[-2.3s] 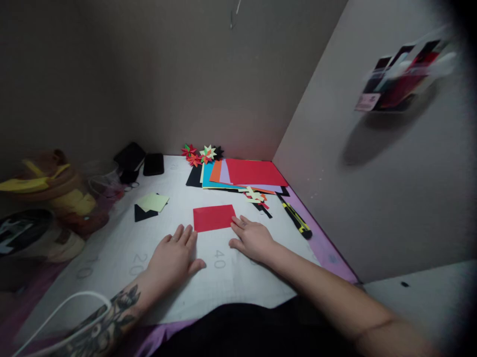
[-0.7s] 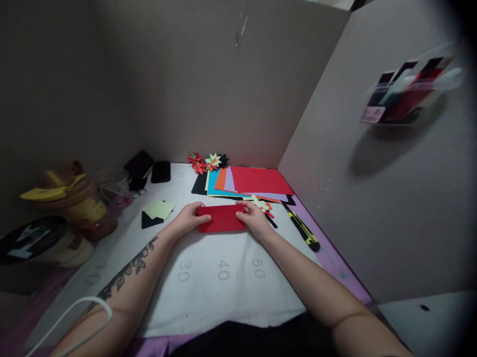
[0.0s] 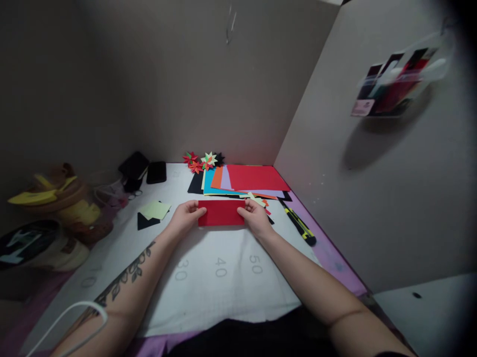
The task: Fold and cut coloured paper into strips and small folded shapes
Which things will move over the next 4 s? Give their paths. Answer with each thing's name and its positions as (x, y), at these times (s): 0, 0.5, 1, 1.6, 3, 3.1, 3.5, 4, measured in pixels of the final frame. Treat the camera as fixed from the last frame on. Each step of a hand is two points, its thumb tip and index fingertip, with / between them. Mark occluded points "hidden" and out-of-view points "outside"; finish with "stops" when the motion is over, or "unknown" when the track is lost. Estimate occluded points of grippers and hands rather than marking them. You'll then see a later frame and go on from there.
folded red paper sheet: (221, 212) (215, 223) (211, 218) stops
left hand: (208, 209)/(206, 209) (198, 234)/(205, 226) (213, 234)/(218, 231) (200, 222)/(196, 230) (199, 224)/(191, 231) (199, 224)/(191, 231) (194, 225)/(191, 232) (195, 226)/(189, 231)
right hand: (238, 209)/(240, 209) (232, 226)/(228, 226) unknown

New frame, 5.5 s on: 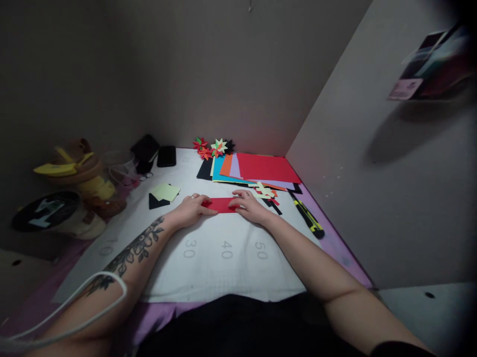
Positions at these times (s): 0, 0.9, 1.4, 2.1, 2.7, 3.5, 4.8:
yellow and black utility knife: (307, 217) (307, 217) (307, 217) (307, 217) (307, 217) (307, 217) (255, 208)
left hand: (205, 210)/(216, 214) (194, 216)/(197, 220) (218, 219)/(218, 202) (214, 216)/(203, 197) (214, 214)/(202, 197) (212, 215)/(202, 195) (222, 221)/(225, 203)
right hand: (237, 208)/(229, 207) (250, 215)/(238, 214) (217, 215)/(215, 200) (231, 208)/(235, 195) (233, 205)/(234, 194) (248, 202)/(249, 190) (264, 211)/(254, 204)

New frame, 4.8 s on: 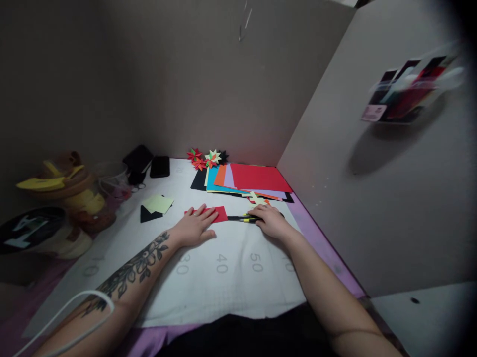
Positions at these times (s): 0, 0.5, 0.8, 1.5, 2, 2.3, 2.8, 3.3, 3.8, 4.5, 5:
yellow and black utility knife: (250, 218) (249, 220) (250, 220) (247, 223) (246, 207) (247, 213) (245, 216) (246, 209) (246, 212) (257, 201) (275, 203)
left hand: (216, 233)/(219, 215) (217, 233)/(221, 216) (217, 233)/(221, 216) (214, 226)/(217, 215) (203, 226)/(214, 222) (201, 227)/(214, 224) stops
right hand: (259, 221)/(248, 214) (257, 222)/(247, 215) (255, 223)/(245, 216) (257, 224)/(246, 217) (252, 211)/(243, 202) (253, 217)/(241, 211) (252, 217)/(239, 212) (253, 211)/(243, 203) (253, 215)/(242, 207) (259, 207)/(257, 203) (269, 198)/(278, 190)

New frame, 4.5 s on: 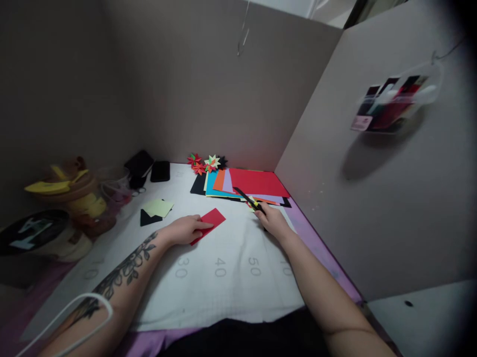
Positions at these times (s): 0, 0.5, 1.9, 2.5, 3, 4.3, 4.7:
yellow and black utility knife: (255, 205) (273, 208) (246, 219) (243, 221) (242, 220) (244, 220) (238, 225)
right hand: (257, 212)/(255, 208) (267, 203)/(276, 195) (254, 221)/(244, 214) (252, 223)/(240, 217) (252, 221)/(241, 217) (255, 221)/(243, 216) (248, 225)/(236, 220)

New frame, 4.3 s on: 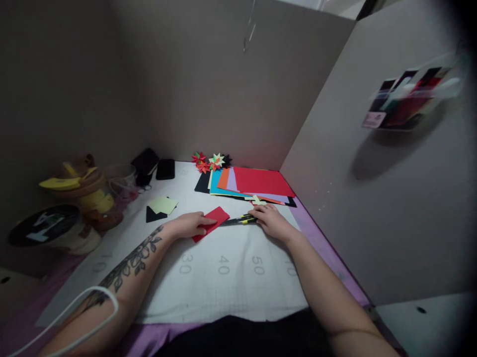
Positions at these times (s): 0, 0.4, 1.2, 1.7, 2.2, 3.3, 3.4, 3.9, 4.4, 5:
folded red paper sheet: (212, 221) (212, 222) (212, 222) (211, 223) (215, 218) (216, 223) (217, 223) (217, 225) (214, 224) (207, 212)
yellow and black utility knife: (248, 219) (241, 223) (234, 227) (218, 246) (227, 247) stops
narrow red paper strip: hidden hidden hidden hidden hidden hidden hidden hidden (261, 211) (283, 213)
left hand: (204, 230)/(217, 222) (203, 230)/(218, 224) (202, 228)/(217, 225) (204, 225)/(214, 222) (214, 232)/(210, 233) (212, 238)/(216, 234) (212, 237)/(216, 233) (211, 238)/(216, 233) (212, 230)/(208, 218) (208, 228)/(205, 224)
right hand: (259, 219)/(247, 215) (252, 224)/(240, 219) (245, 227)/(233, 223) (234, 241)/(221, 237) (234, 226)/(228, 218) (228, 224)/(225, 220) (228, 224)/(227, 223) (229, 226)/(223, 220) (274, 205)/(271, 198) (241, 251)/(232, 240)

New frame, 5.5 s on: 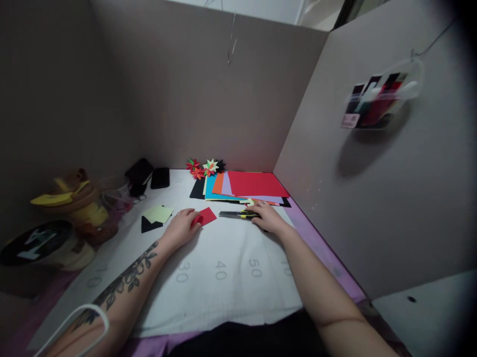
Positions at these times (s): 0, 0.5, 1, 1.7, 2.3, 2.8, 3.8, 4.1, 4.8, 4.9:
folded red paper sheet: (203, 218) (204, 217) (204, 218) (204, 221) (205, 222) (206, 222) (200, 232) stops
yellow and black utility knife: (244, 215) (242, 215) (242, 214) (238, 217) (237, 218) (236, 221) (236, 220) (235, 220) (233, 224) (234, 225)
left hand: (200, 222)/(202, 215) (197, 221)/(204, 220) (196, 223)/(204, 221) (195, 224)/(206, 221) (197, 222)/(210, 215) (199, 222)/(210, 216) (200, 226)/(206, 223) (201, 225)/(207, 223) (206, 237)/(207, 223) (203, 246)/(207, 223)
right hand: (255, 219)/(246, 210) (252, 219)/(243, 211) (251, 219)/(243, 210) (245, 219)/(235, 213) (243, 219)/(231, 214) (242, 222)/(231, 216) (244, 220)/(232, 216) (241, 222)/(230, 217) stops

